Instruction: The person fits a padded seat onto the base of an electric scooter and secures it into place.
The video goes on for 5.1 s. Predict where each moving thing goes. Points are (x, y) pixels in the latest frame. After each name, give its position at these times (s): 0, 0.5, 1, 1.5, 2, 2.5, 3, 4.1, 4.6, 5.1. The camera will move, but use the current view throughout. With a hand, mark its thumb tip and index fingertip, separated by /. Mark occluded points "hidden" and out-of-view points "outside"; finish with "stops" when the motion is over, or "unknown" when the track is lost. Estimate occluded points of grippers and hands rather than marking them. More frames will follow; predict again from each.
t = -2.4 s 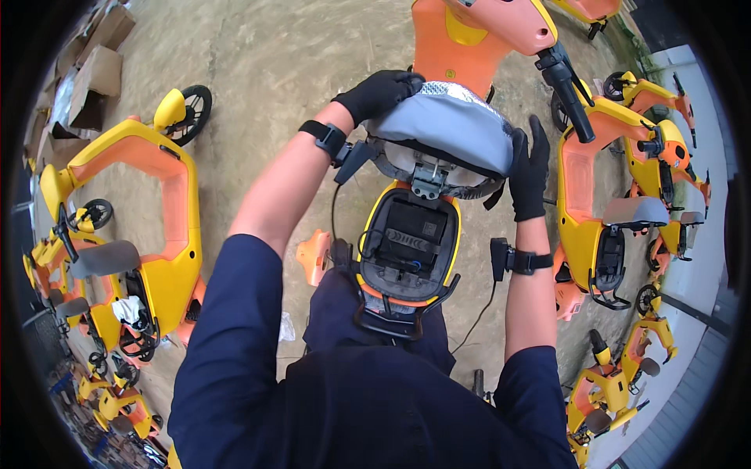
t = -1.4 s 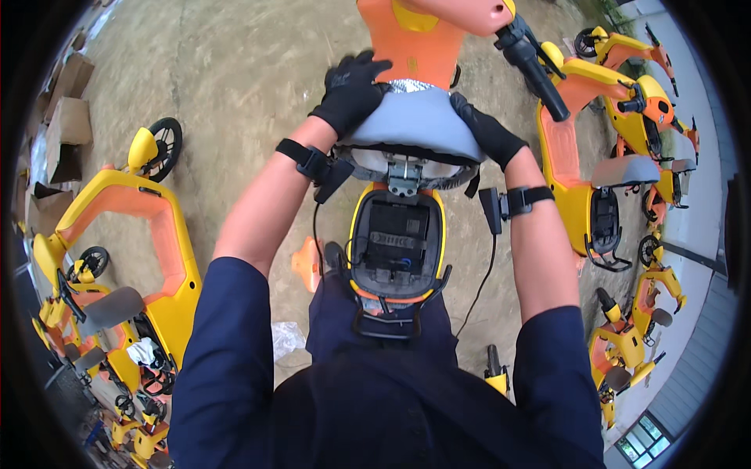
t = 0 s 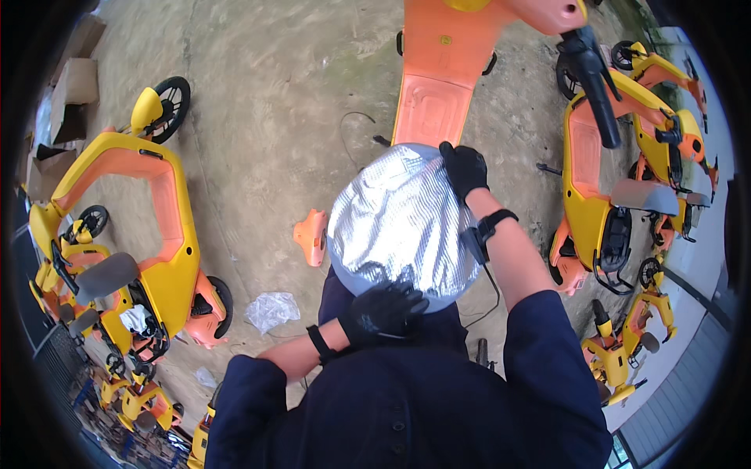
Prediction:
silver and grey seat cover: (404, 227) (405, 228) (407, 229) (409, 225) (398, 225) (414, 185) (441, 153) (455, 106) (462, 109) (453, 121)
grey padded scooter seat: (404, 220) (405, 221) (408, 222) (410, 220) (399, 219) (430, 198) (448, 172) (441, 149) (437, 144) (443, 159)
left hand: (408, 320)/(423, 298) (413, 320)/(420, 305) (387, 311)/(404, 303) (387, 310)/(407, 300) (395, 312)/(406, 297) (389, 245)/(416, 222) (396, 181)/(443, 153) (407, 112)/(454, 77) (408, 110)/(449, 76) (424, 115)/(459, 76)
right hand: (444, 146)/(451, 162) (475, 187)/(470, 208) (474, 223)/(458, 200) (469, 185)/(457, 161) (461, 161)/(455, 174) (477, 199)/(470, 184) (494, 185)/(496, 176) (480, 146)/(482, 138) (494, 145)/(496, 142) (459, 176)/(474, 168)

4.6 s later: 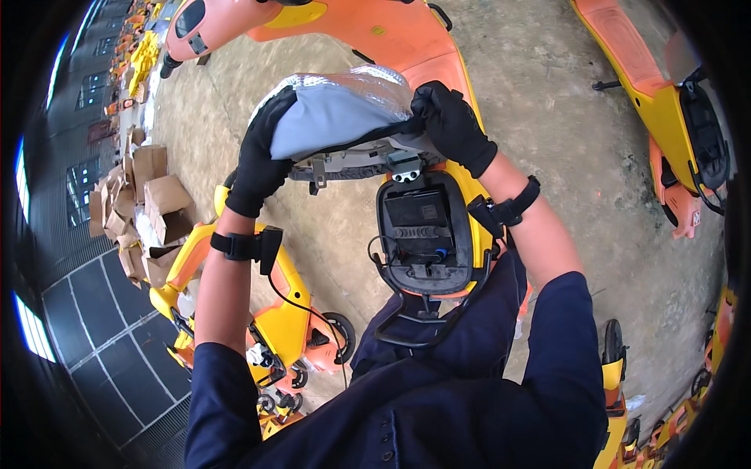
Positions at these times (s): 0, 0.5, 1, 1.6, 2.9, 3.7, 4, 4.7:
silver and grey seat cover: (338, 109) (345, 122) (333, 118) (340, 112) (312, 116) (316, 101) (310, 107) (305, 110)
grey padded scooter seat: (343, 152) (346, 165) (343, 164) (342, 159) (348, 162) (363, 139) (362, 142) (366, 136)
left hand: (295, 147)/(294, 101) (304, 143)/(294, 97) (309, 143)/(295, 97) (305, 137)/(304, 88) (331, 145)/(324, 130) (331, 119)/(330, 105) (325, 135)/(331, 114) (316, 127)/(317, 123)
right hand: (419, 107)/(419, 102) (419, 158)/(425, 142) (421, 159)/(415, 108) (440, 153)/(442, 119) (294, 115)/(292, 76) (287, 118)/(306, 58) (281, 128)/(306, 65) (281, 129)/(308, 65)

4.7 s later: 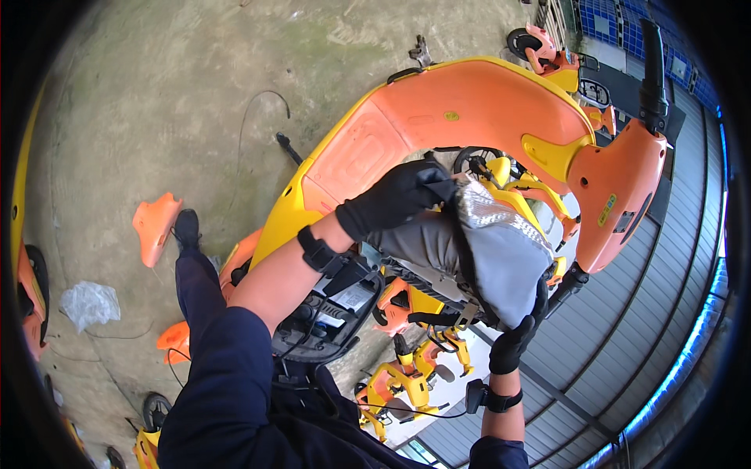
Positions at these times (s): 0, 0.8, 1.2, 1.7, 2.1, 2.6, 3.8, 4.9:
silver and grey seat cover: (503, 249) (506, 252) (503, 250) (499, 251) (503, 262) (492, 243) (485, 239) (481, 250)
grey padded scooter seat: (434, 249) (433, 249) (430, 247) (430, 251) (429, 254) (426, 246) (442, 267) (432, 267)
left hand: (448, 202)/(450, 199) (439, 196)/(449, 194) (433, 171)/(439, 175) (433, 198)/(446, 185) (466, 235)/(485, 220) (419, 192)/(434, 172) (469, 232)/(489, 197) (513, 226)/(501, 206)

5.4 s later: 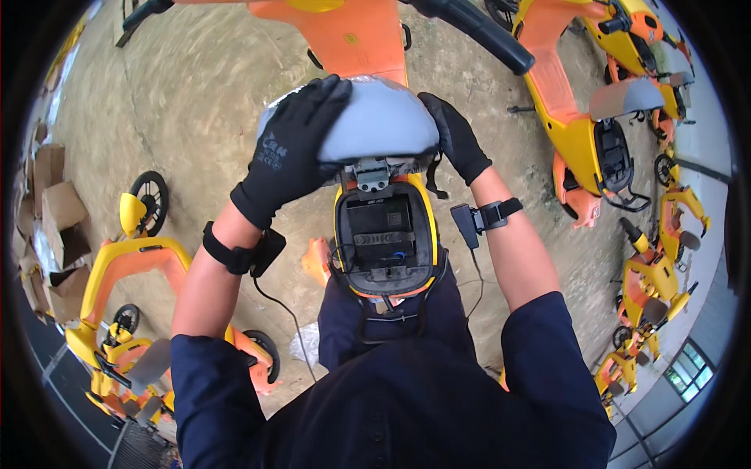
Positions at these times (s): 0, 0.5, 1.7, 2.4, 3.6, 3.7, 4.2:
silver and grey seat cover: (366, 121) (363, 138) (377, 267) (381, 279) (378, 262) (378, 261) (376, 254)
grey padded scooter seat: (368, 147) (360, 156) (377, 206) (377, 206) (377, 206) (377, 206) hidden
left hand: (344, 158)/(351, 94) (322, 176)/(337, 124) (357, 232)/(354, 203) (361, 254)/(356, 261) (367, 185)/(351, 183) (366, 183)/(349, 182) (367, 174)/(351, 178)
right hand: (432, 119)/(421, 105) (414, 126)/(403, 134) (422, 242)/(416, 225) (429, 247)/(414, 234) (394, 204)/(397, 183) (395, 206)/(397, 188) (401, 176)/(405, 174)

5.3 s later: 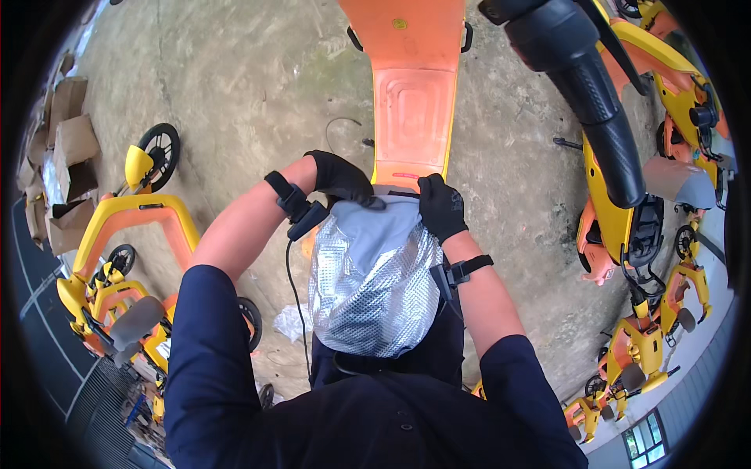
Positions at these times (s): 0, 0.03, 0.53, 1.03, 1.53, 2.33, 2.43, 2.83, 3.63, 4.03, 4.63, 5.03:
left hand: (383, 207)/(358, 209) (384, 209)/(356, 212) (383, 188)/(367, 196) (388, 191)/(375, 191) (387, 183)/(372, 194) (374, 187)/(349, 197) (375, 190)/(349, 200) (377, 188)/(366, 191) (360, 225)/(354, 209) (348, 217)/(351, 214) (345, 199)/(357, 211) (360, 214)/(361, 212)
right hand: (424, 181)/(428, 184) (424, 181)/(429, 184) (417, 182)/(421, 183) (406, 180)/(415, 185) (415, 175)/(421, 189) (410, 176)/(418, 189) (412, 177)/(418, 191) (416, 177)/(426, 188) (366, 196)/(364, 188) (363, 197)/(356, 194) (364, 191)/(365, 187) (360, 200)/(363, 193)

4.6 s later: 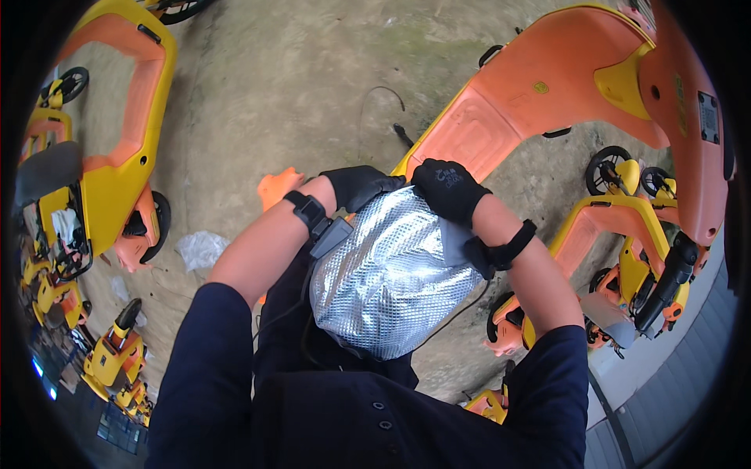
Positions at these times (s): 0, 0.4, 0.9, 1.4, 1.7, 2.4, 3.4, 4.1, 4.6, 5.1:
silver and grey seat cover: (394, 274) (396, 276) (402, 276) (399, 277) (399, 275) (391, 271) (393, 278) (390, 276) (375, 264) (380, 259)
left hand: (406, 184)/(398, 199) (404, 205)/(401, 201) (411, 189)/(403, 197) (407, 189)/(401, 194) (408, 186)/(397, 194) (400, 183)/(391, 193) (444, 223)/(462, 222) (446, 218)/(447, 211) (439, 210)/(432, 203) (407, 165)/(401, 174)
right hand: (427, 189)/(425, 184) (422, 195)/(419, 188) (415, 192)/(421, 191) (419, 187)/(428, 191) (428, 190)/(433, 194) (416, 179)/(422, 186) (442, 254)/(448, 255) (451, 236)/(452, 241) (462, 229)/(451, 233) (460, 225)/(453, 236)

